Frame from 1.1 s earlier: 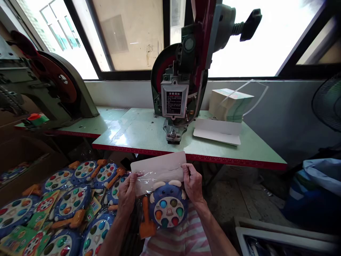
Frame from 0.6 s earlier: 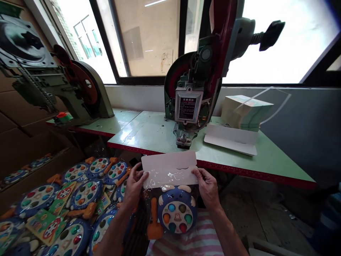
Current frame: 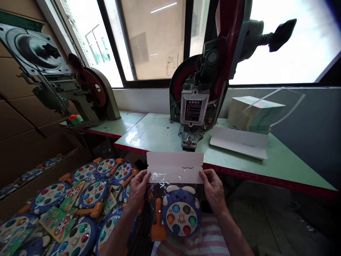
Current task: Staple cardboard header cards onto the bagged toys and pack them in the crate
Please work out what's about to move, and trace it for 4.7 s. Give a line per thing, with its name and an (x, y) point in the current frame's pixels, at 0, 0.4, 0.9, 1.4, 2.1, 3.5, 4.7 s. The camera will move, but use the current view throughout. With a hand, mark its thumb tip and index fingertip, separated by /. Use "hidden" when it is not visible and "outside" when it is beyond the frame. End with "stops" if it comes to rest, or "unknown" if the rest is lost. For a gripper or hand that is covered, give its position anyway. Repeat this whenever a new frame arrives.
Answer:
bagged blue toy with orange hammer: (180, 215) (180, 215) (181, 216) (180, 215) (187, 204) (205, 165) (189, 162)
printed cardboard header card: (175, 168) (174, 166) (174, 175) (174, 175) (183, 170) (204, 136) (186, 133)
left hand: (150, 173)/(151, 171) (151, 173)/(152, 171) (150, 176)/(151, 168) (149, 177)/(153, 176) (162, 172)/(159, 170) (185, 133)/(179, 133) (179, 133)/(181, 138)
right hand: (200, 172)/(200, 176) (200, 171)/(202, 175) (202, 174)/(200, 173) (199, 177)/(196, 173) (209, 172)/(211, 171) (226, 138)/(231, 138) (208, 134)/(211, 135)

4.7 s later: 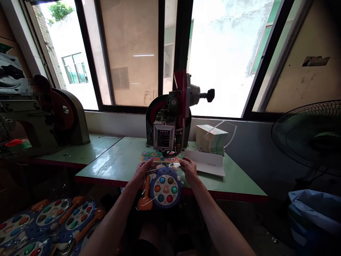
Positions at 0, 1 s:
bagged blue toy with orange hammer: (164, 189) (152, 209)
printed cardboard header card: (161, 158) (149, 169)
left hand: (154, 159)/(156, 164) (139, 173)/(139, 180)
right hand: (180, 158)/(183, 159) (163, 173)/(161, 179)

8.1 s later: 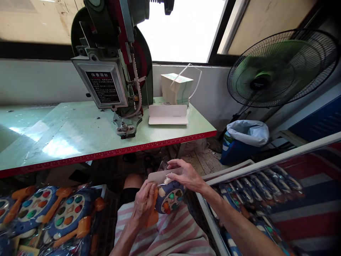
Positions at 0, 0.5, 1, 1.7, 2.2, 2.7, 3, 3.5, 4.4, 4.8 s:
printed cardboard header card: (164, 176) (166, 175) (164, 175) (161, 174) (156, 175) (129, 177) (122, 177) (112, 182) (100, 176) (106, 167)
bagged blue toy with orange hammer: (169, 197) (166, 201) (159, 204) (155, 210) (151, 211) (136, 206) (129, 211) (124, 215) (122, 209) (122, 209)
left hand: (154, 185)/(158, 189) (153, 190)/(158, 188) (151, 191)/(157, 184) (145, 189)/(152, 187) (144, 190)/(151, 186) (100, 190)/(111, 189) (89, 193)/(103, 190) unknown
right hand: (168, 177)/(168, 164) (162, 181)/(162, 187) (151, 187)/(149, 187) (142, 181)/(142, 186) (138, 182)/(139, 188) (155, 163)/(154, 165) (152, 164)/(150, 164) (140, 162)/(139, 166) (135, 157)/(136, 161) (136, 155)/(137, 157)

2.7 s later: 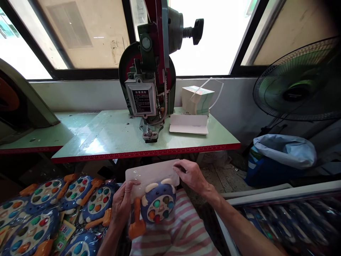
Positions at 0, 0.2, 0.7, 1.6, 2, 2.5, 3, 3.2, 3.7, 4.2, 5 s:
printed cardboard header card: (152, 176) (146, 176) (139, 178) (130, 171) (135, 165) (138, 162) (136, 160) (137, 160) (139, 170) (139, 170) (146, 160)
bagged blue toy with orange hammer: (158, 203) (152, 207) (149, 209) (147, 203) (147, 203) (149, 202) (149, 201) (150, 200) (149, 203) (150, 203) (154, 188)
left hand: (129, 183)/(137, 185) (121, 184)/(129, 184) unknown
right hand: (176, 168)/(174, 169) (173, 168)/(170, 168) (163, 164)/(161, 168) (159, 159)/(158, 163) (159, 158)/(159, 160) (162, 157)/(163, 160) (162, 156)/(164, 160) (162, 156)/(165, 160) (164, 159)/(163, 159) (162, 161)/(161, 159) (170, 154)/(174, 153)

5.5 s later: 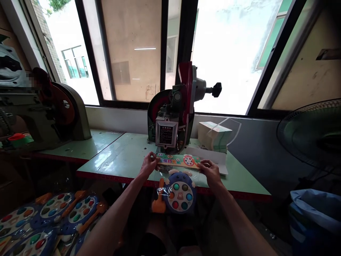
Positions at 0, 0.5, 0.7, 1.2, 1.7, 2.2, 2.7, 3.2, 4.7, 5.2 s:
printed cardboard header card: (178, 161) (179, 158) (178, 157) (165, 156) (163, 156) (150, 157) (147, 156) (138, 196) hidden outside
bagged blue toy with orange hammer: (179, 193) (180, 189) (180, 188) (166, 186) (168, 186) (153, 186) (152, 187) (138, 255) hidden outside
left hand: (162, 157)/(155, 158) (163, 155)/(157, 155) (162, 154)/(155, 154) (149, 154)/(142, 156) (154, 157)/(154, 161) (142, 160)/(142, 163) (139, 160)/(140, 163) (120, 201)/(123, 214) unknown
right hand: (197, 162)/(201, 163) (197, 159)/(201, 160) (196, 158)/(200, 159) (182, 155)/(187, 156) (182, 154)/(187, 154) (169, 165)/(167, 171) (167, 163)/(164, 170) (151, 198)/(157, 215) (121, 190)/(119, 184) (119, 193)/(118, 186)

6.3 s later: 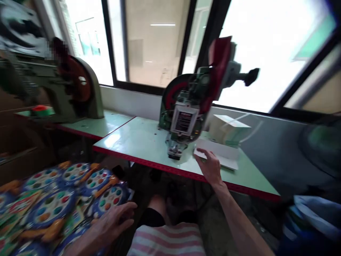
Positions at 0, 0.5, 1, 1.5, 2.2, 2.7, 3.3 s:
printed cardboard header card: (218, 154) (213, 150) (218, 153) (215, 197) (205, 207) (201, 208) (211, 214)
bagged blue toy with orange hammer: hidden hidden hidden hidden outside outside (224, 226)
right hand: (196, 154)/(197, 149) (223, 152)/(222, 143) (230, 154)/(227, 156) (243, 190)/(236, 188) outside outside (258, 224)/(254, 226)

